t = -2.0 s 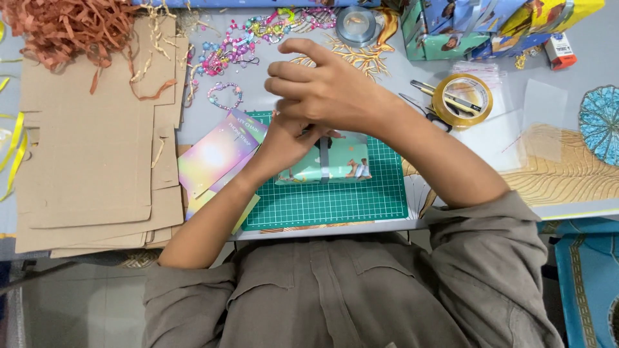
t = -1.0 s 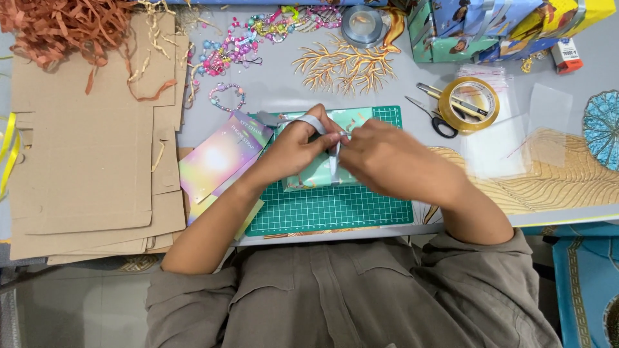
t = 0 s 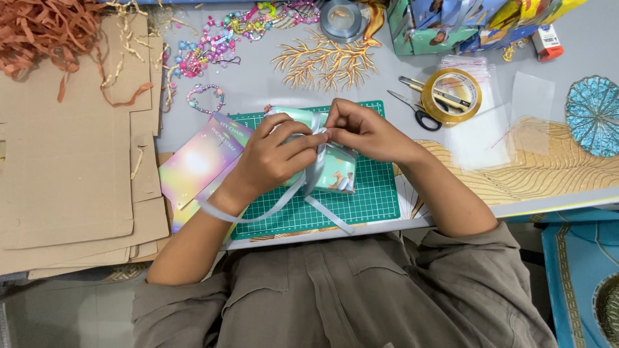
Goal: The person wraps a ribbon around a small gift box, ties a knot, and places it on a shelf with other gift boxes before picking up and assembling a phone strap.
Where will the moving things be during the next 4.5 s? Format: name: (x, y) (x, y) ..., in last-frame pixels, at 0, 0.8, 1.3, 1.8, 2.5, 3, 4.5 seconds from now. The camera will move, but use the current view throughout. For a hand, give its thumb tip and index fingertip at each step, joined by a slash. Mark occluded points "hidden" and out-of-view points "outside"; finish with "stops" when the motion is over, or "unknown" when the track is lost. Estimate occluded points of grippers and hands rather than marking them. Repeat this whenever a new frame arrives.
mint green wrapped gift box: (317, 152) (322, 152) (316, 153) (317, 137) (305, 142) (307, 143) (314, 126)
silver satin ribbon: (318, 150) (331, 144) (321, 142) (319, 131) (307, 137) (307, 139) (315, 124)
left hand: (323, 142)/(313, 152) (334, 155)/(321, 161) (294, 161)/(300, 156) (289, 140)/(289, 146) (195, 184)/(224, 168) (275, 140)/(277, 138) (286, 139)/(281, 147)
right hand: (329, 132)/(327, 132) (343, 116)/(338, 103) (341, 118)/(330, 117) (345, 122)/(337, 103) (330, 124)/(327, 111) (332, 127)/(330, 112) (341, 103)/(334, 100)

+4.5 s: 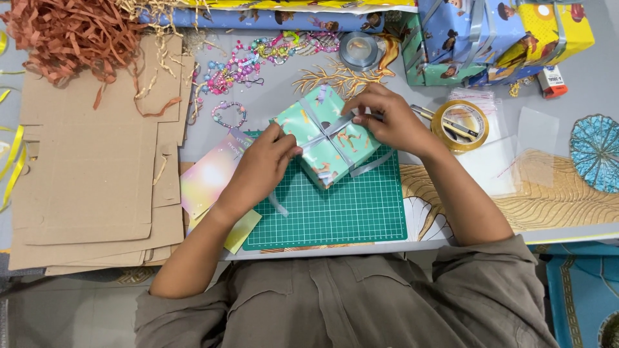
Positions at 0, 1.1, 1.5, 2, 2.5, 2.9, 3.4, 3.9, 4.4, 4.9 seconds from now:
mint green wrapped gift box: (326, 136) (310, 135) (309, 136) (312, 137) (318, 133) stops
silver satin ribbon: (327, 134) (311, 133) (310, 134) (315, 137) (328, 132) (329, 123) (324, 121) (324, 126) stops
left hand: (298, 147)/(293, 155) (266, 152)/(273, 135) (283, 141)/(282, 142) (313, 120)/(312, 131) (325, 110)/(321, 121) (320, 107)/(321, 113) (316, 107)/(325, 111) (324, 117)/(325, 122) (319, 113)/(319, 114) (319, 113)/(316, 116)
right hand: (352, 116)/(346, 113) (344, 132)/(333, 135) (348, 133)/(334, 140) (354, 131)/(339, 140) (353, 129)/(355, 131) (339, 112)/(334, 107) (323, 108)/(324, 98) (319, 104)/(332, 98) (326, 120)/(326, 111) (326, 120)/(326, 116)

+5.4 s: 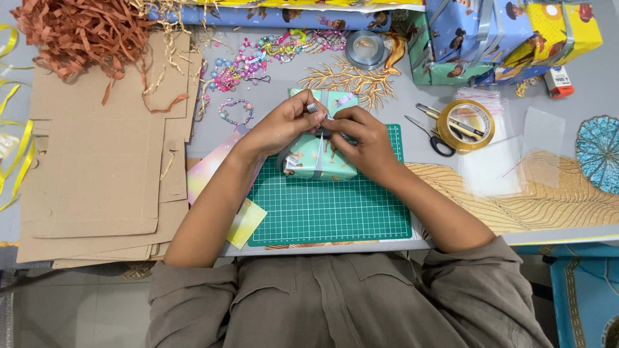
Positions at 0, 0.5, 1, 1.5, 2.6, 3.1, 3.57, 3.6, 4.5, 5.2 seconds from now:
mint green wrapped gift box: (322, 136) (322, 135) (322, 135) (321, 135) (319, 121) (324, 127) (320, 128) (320, 128) (321, 128) (336, 127)
silver satin ribbon: (322, 126) (324, 128) (323, 127) (324, 126) (319, 118) (323, 122) (319, 124) (319, 124) (320, 124) (338, 124)
left hand: (321, 114)/(318, 116) (324, 126)/(319, 119) (321, 128)/(316, 128) (317, 116)/(316, 124) (296, 119)/(287, 124) (293, 123)/(297, 119) (286, 119)/(287, 113) (286, 120)/(287, 113) (281, 120)/(280, 113) (299, 137)/(294, 142)
right hand: (332, 130)/(326, 126) (333, 128)/(332, 114) (330, 126)/(326, 128) (338, 116)/(325, 106) (357, 109)/(349, 110) (355, 118)/(350, 103) (352, 125)/(353, 114) (351, 125)/(353, 114) (354, 120)/(355, 113) (373, 102)/(370, 87)

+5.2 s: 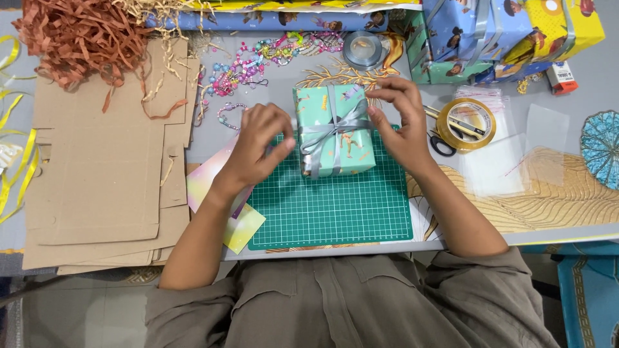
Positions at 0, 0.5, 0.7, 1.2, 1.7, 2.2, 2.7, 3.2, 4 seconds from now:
mint green wrapped gift box: (334, 130) (331, 129) (330, 130) (339, 133) (329, 150) (329, 159) (329, 162) (332, 160) (336, 156)
silver satin ribbon: (336, 127) (331, 124) (336, 127) (336, 127) (334, 143) (332, 154) (330, 157) (334, 153) (335, 147)
left hand: (296, 142)/(291, 146) (299, 133)/(292, 136) (282, 114)/(280, 115) (293, 134)/(288, 142) (292, 128)/(286, 129) (306, 153)/(308, 142) (301, 143)/(303, 144) (302, 141)/(301, 144) (328, 162)/(292, 123)
right hand: (370, 104)/(367, 89) (360, 110)/(360, 111) (377, 100)/(375, 90) (374, 108)/(371, 80) (355, 131)/(360, 119) (365, 169)/(374, 162) (365, 176)/(367, 174) (373, 166)/(375, 164) (356, 208)/(376, 152)

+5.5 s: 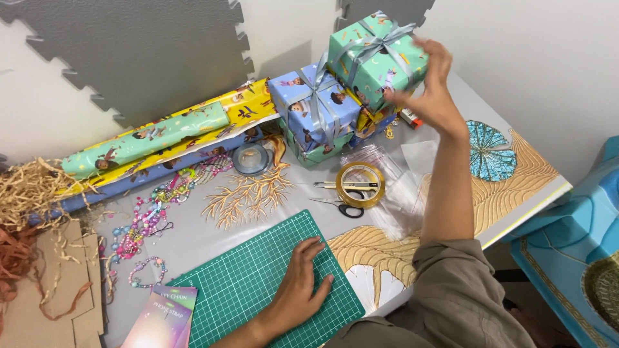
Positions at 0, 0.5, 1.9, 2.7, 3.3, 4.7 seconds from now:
mint green wrapped gift box: (378, 59) (374, 62) (368, 71) stops
silver satin ribbon: (378, 43) (374, 45) (362, 41) stops
roll of yellowish clear tape: (360, 184) (360, 184) (360, 184) (322, 197) (321, 197) (305, 228)
black-handled scissors: (342, 206) (342, 206) (342, 206) (323, 202) (319, 199) (303, 232)
utility knife: (346, 185) (346, 185) (346, 185) (319, 188) (314, 186) (307, 219)
stack of clear plastic bags: (389, 191) (389, 191) (389, 191) (389, 191) (379, 187) (368, 208)
stack of pastel backing cards: (160, 321) (160, 321) (160, 321) (160, 321) (160, 321) outside
left hand: (332, 276)/(324, 245) (332, 279)/(326, 249) (332, 280)/(328, 252) (329, 275)/(333, 246) (358, 219)/(361, 208) (166, 345)/(103, 316)
right hand: (390, 92)/(414, 44) (371, 107)/(391, 60) (358, 101)/(381, 58) (317, 224)/(326, 180) (405, 194)/(395, 190) (257, 336)/(243, 319)

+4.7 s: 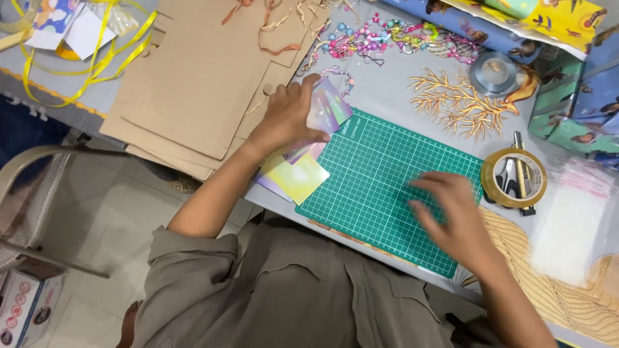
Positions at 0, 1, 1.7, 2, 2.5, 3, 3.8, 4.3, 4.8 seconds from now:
stack of pastel backing cards: (308, 140) (305, 144) (300, 137) (304, 137) (292, 144) (292, 144) (292, 144) (283, 112) (292, 116)
bunch of colorful beaded straps: (382, 43) (382, 43) (382, 43) (382, 43) (382, 43) (393, 28) (377, 62) stops
left hand: (328, 141)/(318, 76) (328, 186)/(302, 127) (307, 169)/(316, 147) (309, 166)/(316, 144) (370, 118)/(378, 88) (397, 51)/(397, 35) (350, 78)/(345, 58) (289, 140)/(278, 109) (289, 133)/(284, 115)
right hand: (412, 204)/(413, 183) (336, 168)/(325, 153) (335, 169)/(325, 145) (334, 171)/(326, 144) (347, 165)/(338, 139) (357, 164)/(347, 145) (355, 166)/(344, 149) (346, 170)/(338, 154) (312, 132)/(306, 118)

